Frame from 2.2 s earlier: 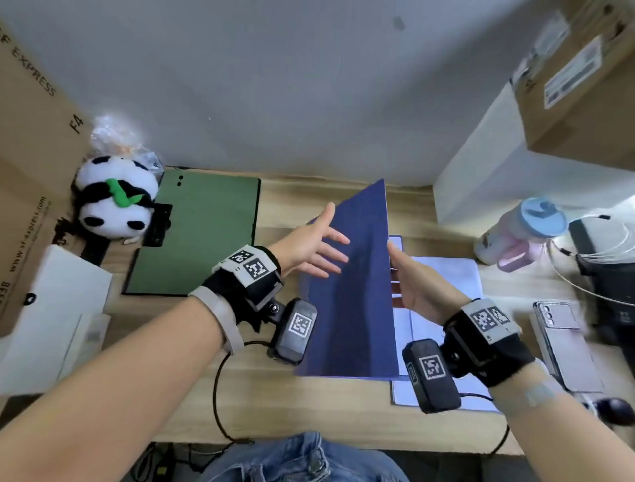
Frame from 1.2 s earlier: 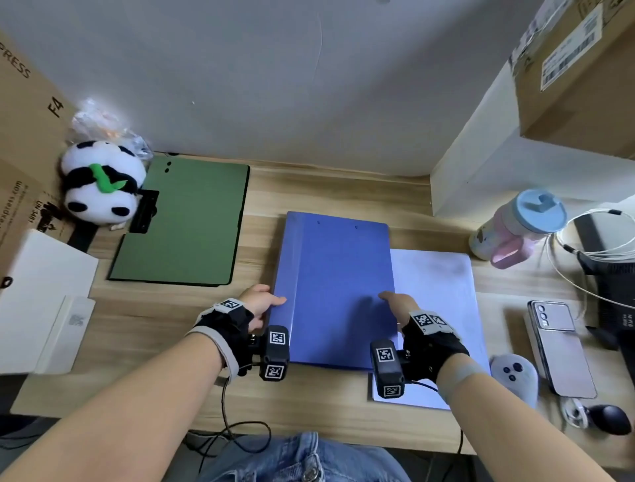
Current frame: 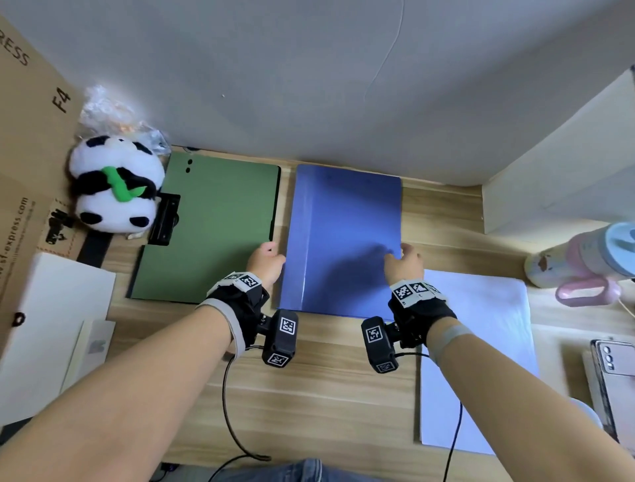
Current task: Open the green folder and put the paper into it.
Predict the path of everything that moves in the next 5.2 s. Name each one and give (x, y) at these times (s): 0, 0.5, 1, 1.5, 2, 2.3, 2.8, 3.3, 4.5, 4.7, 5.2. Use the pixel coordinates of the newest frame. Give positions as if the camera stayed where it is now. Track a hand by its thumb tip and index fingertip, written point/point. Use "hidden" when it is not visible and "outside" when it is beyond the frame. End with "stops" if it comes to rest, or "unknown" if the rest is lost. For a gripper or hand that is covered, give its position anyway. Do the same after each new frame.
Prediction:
blue folder: (344, 241) (348, 190) stops
green folder: (212, 229) (221, 229) (216, 232) (238, 228) (328, 265) (342, 280) (344, 284) (351, 282) (276, 278) (281, 277) (287, 298)
left hand: (280, 258)/(274, 243) (174, 262)/(173, 247) (158, 255)/(155, 268) (181, 253)/(178, 267) (276, 287)/(264, 293) (297, 311)/(272, 308) (301, 322)/(279, 321) (304, 319)/(279, 317) (176, 270)/(178, 238) (180, 277)/(184, 245) (186, 301)/(185, 276)
right hand: (391, 255)/(402, 245) (265, 271)/(261, 278) (249, 281)/(260, 284) (291, 286)/(290, 292) (369, 333)/(378, 313) (392, 338)/(403, 326) (396, 340)/(404, 323) (415, 325)/(409, 331) (358, 309)/(353, 305) (394, 336)/(390, 329) (412, 360)/(411, 366)

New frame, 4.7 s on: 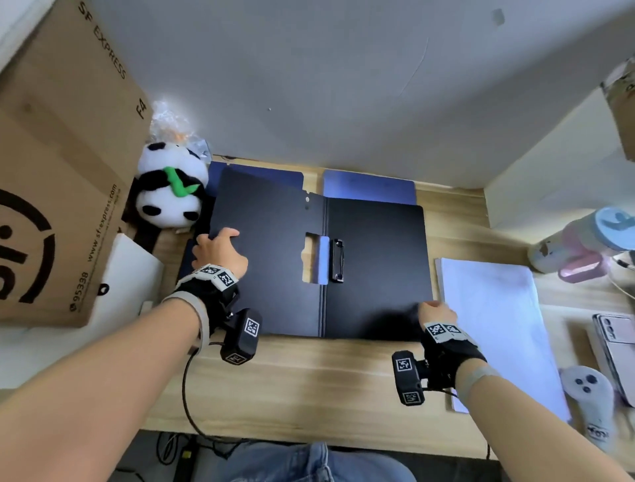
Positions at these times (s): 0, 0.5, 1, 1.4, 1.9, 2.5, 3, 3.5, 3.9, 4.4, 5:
green folder: (322, 260) (328, 280) (332, 283) (332, 283) (332, 283) (332, 283) (332, 283) (332, 283) (332, 283) (332, 283) (305, 266)
stack of white paper: (499, 333) (499, 333) (499, 333) (499, 333) (494, 337) (501, 336) (462, 291) (443, 253) (445, 255) (411, 249) (394, 289)
left hand: (235, 260)/(235, 234) (236, 285)/(232, 264) (364, 274)/(364, 265) (441, 310)/(454, 311) (445, 315)/(451, 315) (463, 324)/(470, 315) (425, 274)/(426, 263) (412, 259)/(408, 243) (407, 264)/(401, 244) (388, 255)/(382, 251) (338, 276)/(335, 282)
right hand: (423, 314)/(417, 311) (439, 338)/(439, 343) (500, 320)/(503, 314) (528, 323)/(533, 325) (527, 317)/(527, 315) (530, 319)/(544, 320) (501, 292)/(492, 294) (493, 261)/(465, 248) (463, 271)/(468, 248) (446, 271)/(443, 272) (432, 304)/(426, 305)

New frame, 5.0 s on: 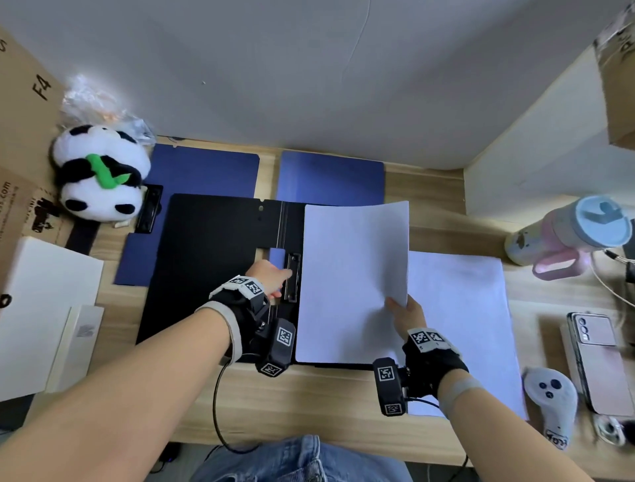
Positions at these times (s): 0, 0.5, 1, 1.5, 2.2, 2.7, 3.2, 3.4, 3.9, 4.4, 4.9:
green folder: (248, 263) (249, 258) (251, 258) (251, 258) (257, 278) (243, 278) (203, 284) (229, 316) (342, 313) (343, 299) (331, 237)
stack of white paper: (353, 283) (348, 282) (337, 282) (338, 282) (337, 283) (337, 283) (337, 283) (337, 283) (316, 279) (296, 275) (280, 221)
left hand: (288, 272)/(281, 281) (301, 276)/(288, 283) (295, 273)/(287, 286) (298, 274)/(287, 286) (231, 272)/(237, 286) (164, 275)/(164, 267) (177, 221)/(166, 222) (250, 221)/(236, 225) (296, 286)/(285, 304) (297, 335)/(287, 326) (280, 280)/(283, 265)
right hand: (391, 302)/(386, 301) (385, 301)/(382, 296) (375, 300)/(370, 291) (377, 299)/(373, 290) (332, 286)/(322, 281) (245, 292)/(250, 293) (266, 280)/(261, 279) (316, 266)/(299, 267) (404, 313)/(388, 312) (394, 327)/(388, 331) (385, 271)/(390, 263)

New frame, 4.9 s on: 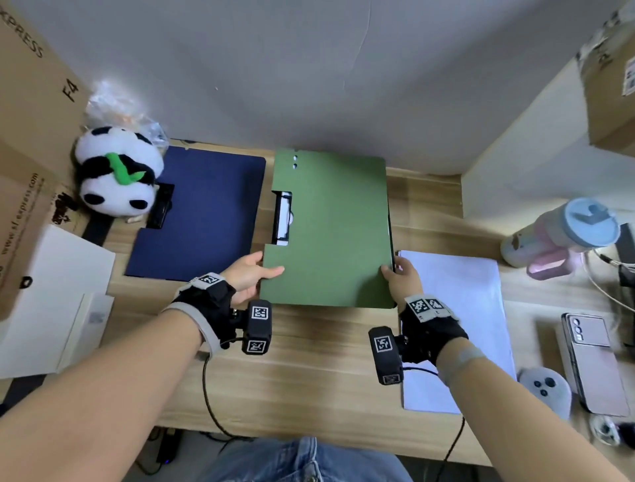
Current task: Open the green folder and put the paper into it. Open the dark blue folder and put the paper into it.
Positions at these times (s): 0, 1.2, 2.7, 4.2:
green folder: (330, 230) (336, 181) stops
dark blue folder: (203, 214) (203, 214) (272, 204) (292, 268)
left hand: (282, 273)/(285, 260) (197, 251)/(201, 249) (207, 220)/(211, 226) (235, 216)/(239, 203)
right hand: (382, 268)/(388, 261) (259, 260)/(255, 257) (314, 253)/(324, 241) (258, 273)/(241, 276)

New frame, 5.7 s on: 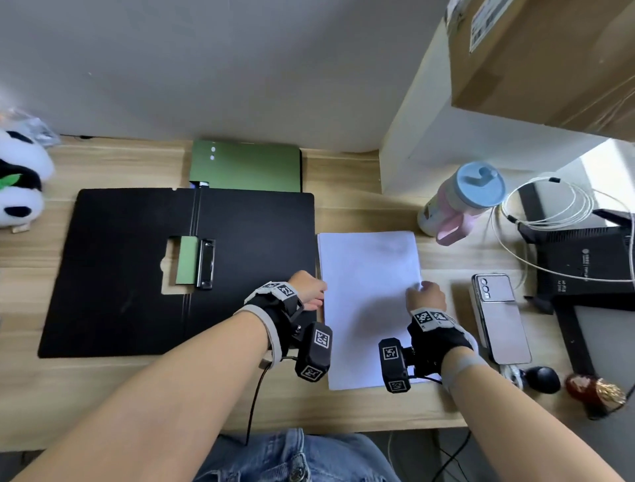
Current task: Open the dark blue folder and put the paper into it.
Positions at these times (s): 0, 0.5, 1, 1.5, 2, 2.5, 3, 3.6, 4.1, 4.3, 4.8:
stack of white paper: (373, 306) (377, 298) (289, 198) (271, 220) (264, 214) (265, 262) (259, 261) (260, 261) (249, 260) (249, 260) (248, 270)
left hand: (324, 291)/(330, 293) (337, 285)/(343, 281) (253, 206)/(250, 191) (249, 223)/(241, 202) (235, 218)/(235, 210) (196, 260)/(198, 262) (214, 262)/(193, 274) (214, 262)/(188, 268) (212, 263)/(193, 271) (213, 263)/(195, 270) (197, 251)/(178, 271)
right hand: (414, 287)/(421, 284) (412, 286)/(419, 287) (333, 221)/(331, 216) (306, 235)/(319, 211) (309, 239)/(306, 240) (310, 266)/(314, 268) (303, 268)/(303, 268) (302, 269)/(305, 272) (293, 268)/(296, 273) (294, 263)/(298, 263) (299, 250)/(302, 241)

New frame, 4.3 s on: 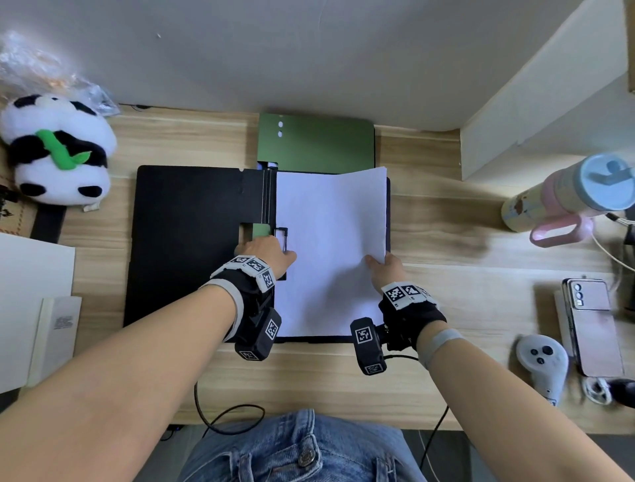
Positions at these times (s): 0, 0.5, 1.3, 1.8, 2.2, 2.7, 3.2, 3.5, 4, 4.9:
dark blue folder: (240, 244) (239, 247) (250, 257) (245, 260) (289, 292) (370, 271) (358, 267) (350, 235) (318, 200) (309, 199)
stack of white paper: (328, 253) (334, 267) (334, 267) (334, 267) (334, 267) (322, 265) (312, 263) (304, 225) (268, 185) (260, 189)
left hand: (286, 252)/(271, 261) (271, 240)/(255, 261) (151, 273)/(151, 265) (140, 239)/(122, 233) (262, 212)/(253, 233) (337, 262)/(317, 287) (309, 311)/(305, 310) (302, 277)/(289, 256) (267, 225)/(257, 206) (260, 226)/(244, 201)
right hand: (369, 257)/(369, 254) (379, 244)/(379, 234) (227, 281)/(235, 277) (240, 275)/(237, 271) (306, 252)/(286, 256) (427, 271)/(417, 267) (416, 291)/(413, 294) (408, 268)/(401, 265) (369, 222)/(367, 211) (358, 216)/(365, 207)

